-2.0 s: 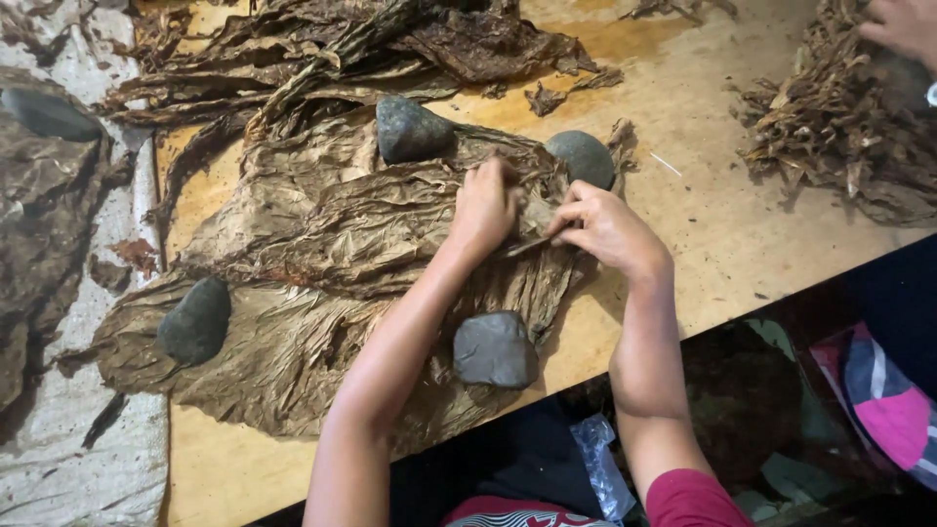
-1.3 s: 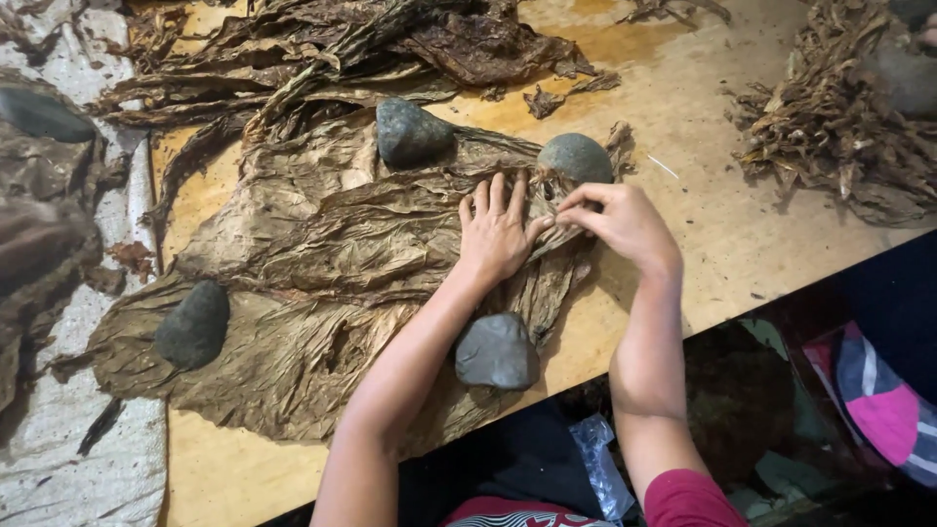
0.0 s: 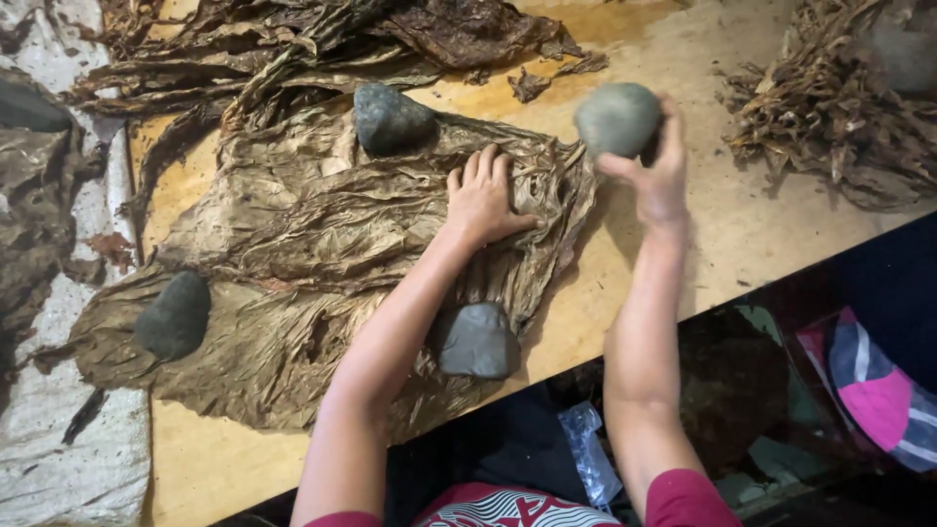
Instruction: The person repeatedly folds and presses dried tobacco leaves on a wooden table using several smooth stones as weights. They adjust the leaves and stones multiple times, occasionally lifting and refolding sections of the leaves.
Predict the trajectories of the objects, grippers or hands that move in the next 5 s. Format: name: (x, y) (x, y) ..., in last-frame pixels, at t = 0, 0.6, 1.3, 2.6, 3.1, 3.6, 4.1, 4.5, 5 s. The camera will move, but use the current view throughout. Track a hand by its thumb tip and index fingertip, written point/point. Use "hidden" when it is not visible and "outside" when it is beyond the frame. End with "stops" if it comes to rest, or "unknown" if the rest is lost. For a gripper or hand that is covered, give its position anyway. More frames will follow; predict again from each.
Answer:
round grey stone: (618, 120) (538, 155) stops
square dark grey stone: (477, 341) (477, 341) (477, 341) (477, 341) (477, 341) (477, 341) (472, 339) (510, 318) (448, 287)
broad tan tobacco leaf: (373, 220) (371, 221) (366, 228) (363, 247) (358, 244) (368, 252) (365, 246) (359, 249) (349, 243)
left hand: (542, 223)/(504, 152) (537, 220)/(502, 150) (413, 306)/(419, 265) (412, 338)/(418, 321) (409, 344)/(424, 329) (426, 334)/(447, 315) (424, 328)/(437, 312) (440, 348)/(454, 333) (451, 376)/(459, 356)
right hand: (594, 155)/(647, 92) (523, 207)/(549, 123) (482, 222)/(475, 191) (501, 272)/(480, 270) (501, 281)/(489, 285) (503, 299)/(494, 297) (462, 383)/(458, 320) (493, 366)/(518, 295) (448, 334)/(443, 267)

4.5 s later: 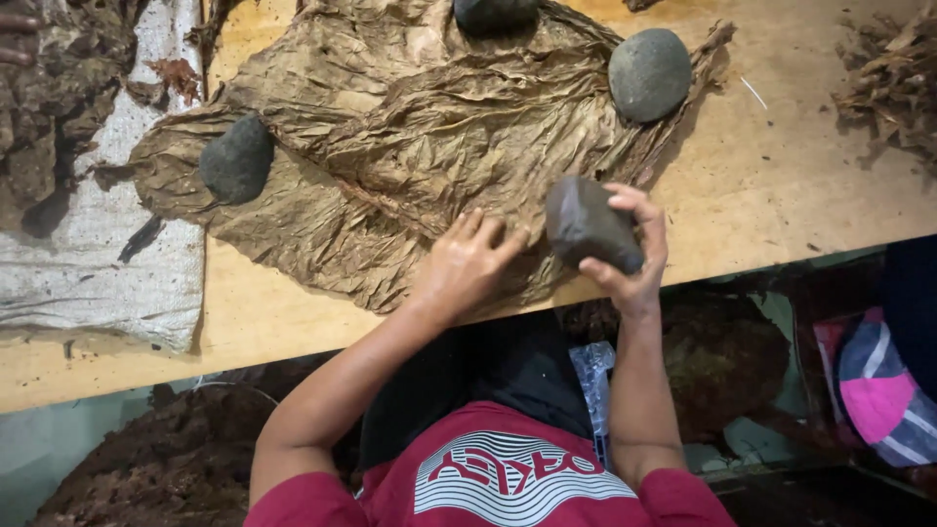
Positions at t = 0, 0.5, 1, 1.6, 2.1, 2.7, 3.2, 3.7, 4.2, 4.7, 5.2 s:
square dark grey stone: (591, 225) (525, 187) stops
speckled triangular stone: (495, 13) (495, 13) (495, 13) (495, 13) (495, 13) outside outside outside (514, 39) (487, 27) (491, 39)
broad tan tobacco leaf: (447, 124) (438, 115) (458, 131) (466, 110) (452, 132) (448, 135) (451, 138) (445, 136) (441, 141) (434, 135) (435, 127)
left hand: (507, 246)/(525, 233) (509, 277)/(519, 260) (508, 71)/(481, 53) outside (486, 12)/(467, 12) (460, 4)/(456, 4) (465, 10)/(459, 6) (456, 11)/(444, 9) outside (440, 3)/outside (344, 84)/(329, 100)
right hand: (572, 265)/(612, 199) (517, 234)/(532, 161) (524, 246)/(525, 158) (553, 6)/(544, 7) outside outside (479, 18)/outside outside (500, 64)/outside (481, 56)/outside (401, 221)/(403, 181)

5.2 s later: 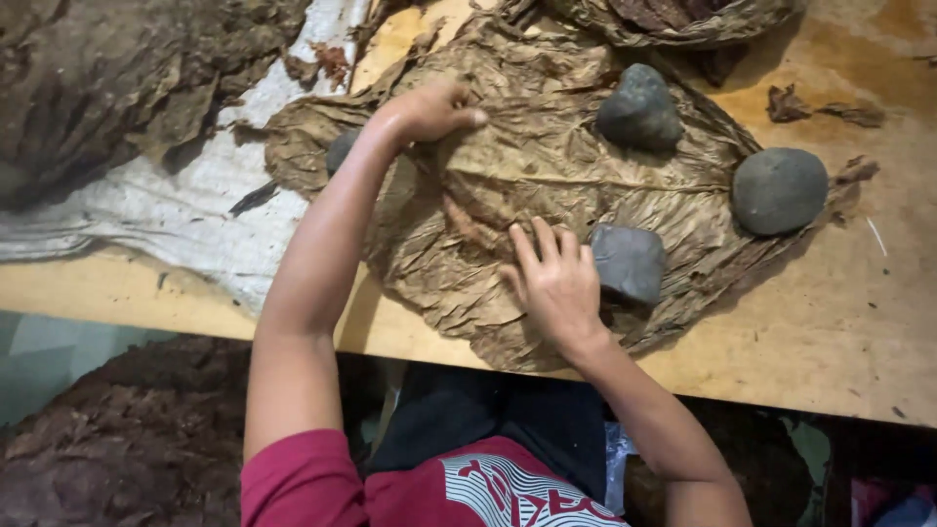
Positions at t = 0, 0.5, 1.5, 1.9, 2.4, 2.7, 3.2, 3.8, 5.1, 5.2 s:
broad tan tobacco leaf: (556, 181) (552, 188) (551, 194) (553, 183) (535, 195) (537, 204) (542, 204) (555, 191) (608, 173) (611, 175)
left hand: (486, 118)/(466, 128) (475, 120)/(431, 127) (435, 117)/(416, 117) (433, 114)/(412, 111) (326, 92)/(316, 98) (411, 187)/(340, 146) (343, 181)/(317, 160) (404, 124)/(382, 124) (340, 128)/(341, 122) (346, 126)/(347, 117)
right hand: (502, 263)/(516, 226) (521, 290)/(500, 269) (504, 313)/(469, 277) (450, 196)/(449, 158) (423, 236)/(434, 168) (422, 245)/(433, 174) (422, 243)/(431, 172) (409, 240)/(410, 160) (421, 202)/(414, 153) (420, 202)/(414, 151)

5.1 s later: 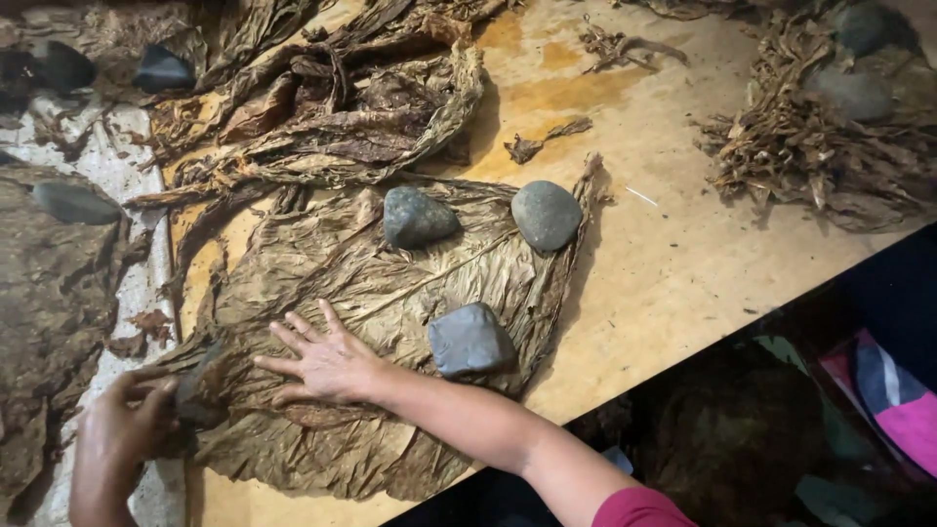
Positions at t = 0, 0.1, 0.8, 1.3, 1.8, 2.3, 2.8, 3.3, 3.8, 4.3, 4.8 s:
dark pear-shaped stone: (199, 392) (199, 392) (207, 376) (238, 342) (246, 359) (240, 361) (243, 360) (246, 361) (249, 357) (241, 366) (234, 375)
left hand: (169, 386)/(172, 378) (173, 383)/(175, 372) (228, 392)/(181, 385) (273, 352)/(215, 340) (270, 363)/(224, 359) (262, 372)/(219, 372) (249, 353)/(217, 370) (253, 359)/(217, 351) (256, 355)/(231, 344) (280, 289)/(248, 258) (340, 185)/(343, 170)
right hand: (276, 400)/(256, 360) (275, 401)/(254, 359) (273, 403)/(253, 357) (275, 407)/(267, 355) (283, 409)/(273, 358) (284, 419)/(268, 352) (310, 487)/(283, 404) (323, 490)/(290, 423) (327, 488)/(295, 424) (326, 486)/(297, 428) (323, 465)/(292, 419)

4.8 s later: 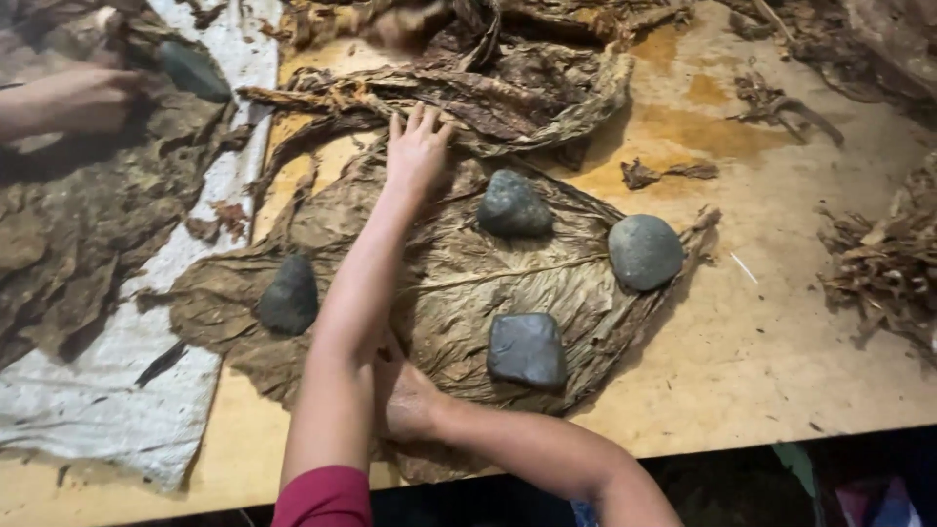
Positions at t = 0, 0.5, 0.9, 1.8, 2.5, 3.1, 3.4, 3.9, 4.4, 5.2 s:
long crumpled tobacco leaf: (501, 145) (419, 38) (387, 198) (446, 269) (445, 259) (458, 258) (465, 253) (448, 255) (446, 287) (462, 306)
left hand: (443, 146)/(451, 132) outside (383, 274)/(389, 260) (451, 246)/(454, 245) (414, 247)/(416, 234) (415, 266)/(399, 252) (392, 257)/(390, 245) (371, 253)/(365, 242) (387, 276)/(391, 253) (414, 269)/(413, 242)
right hand: (342, 417)/(327, 362) (331, 435)/(326, 372) outside (449, 285)/(445, 246) (486, 246)/(488, 237) (506, 241)/(510, 236) (528, 233)/(533, 229) (509, 239)/(514, 234) (479, 269)/(480, 247) (479, 252)/(485, 248)

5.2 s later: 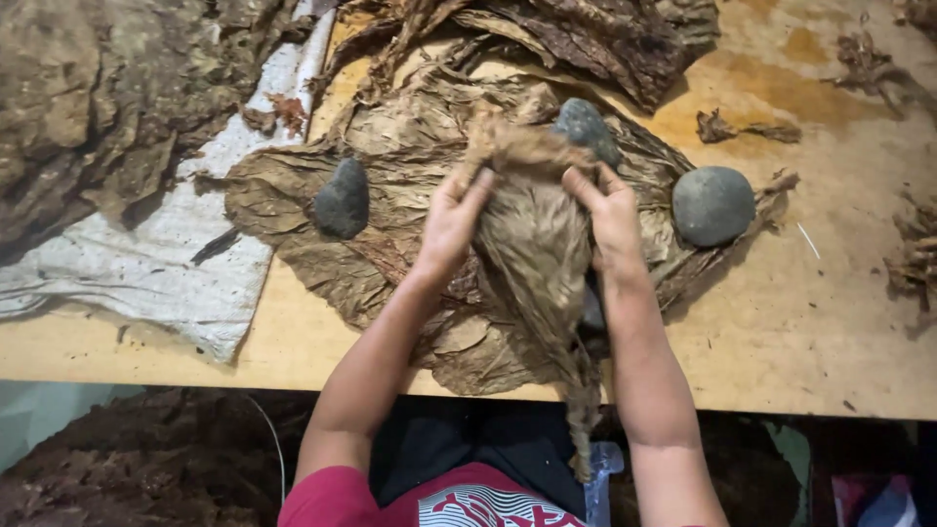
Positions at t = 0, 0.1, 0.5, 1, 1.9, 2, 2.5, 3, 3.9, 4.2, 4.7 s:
long crumpled tobacco leaf: (530, 227) (529, 210) (513, 209) (513, 207) (508, 271) (511, 260) (494, 243) (495, 238) (415, 319) (417, 321) (534, 109)
left hand: (498, 176)/(498, 151) (467, 160)/(475, 149) (393, 144)/(406, 156) (398, 154)/(423, 149) (497, 196)/(498, 187) (470, 176)/(478, 177) (414, 137)/(420, 137) (412, 134)/(401, 128) (334, 244)/(330, 246) (301, 215)/(297, 226) (302, 140)/(294, 148)
right hand: (563, 170)/(568, 168) (580, 161)/(587, 155) (633, 161)/(634, 162) (627, 158)/(619, 153) (533, 210)/(540, 188) (551, 196)/(575, 157) (583, 162)/(597, 159) (591, 156)/(604, 153) (478, 415)/(480, 372) (587, 450)/(583, 405) (766, 126)/(787, 136)

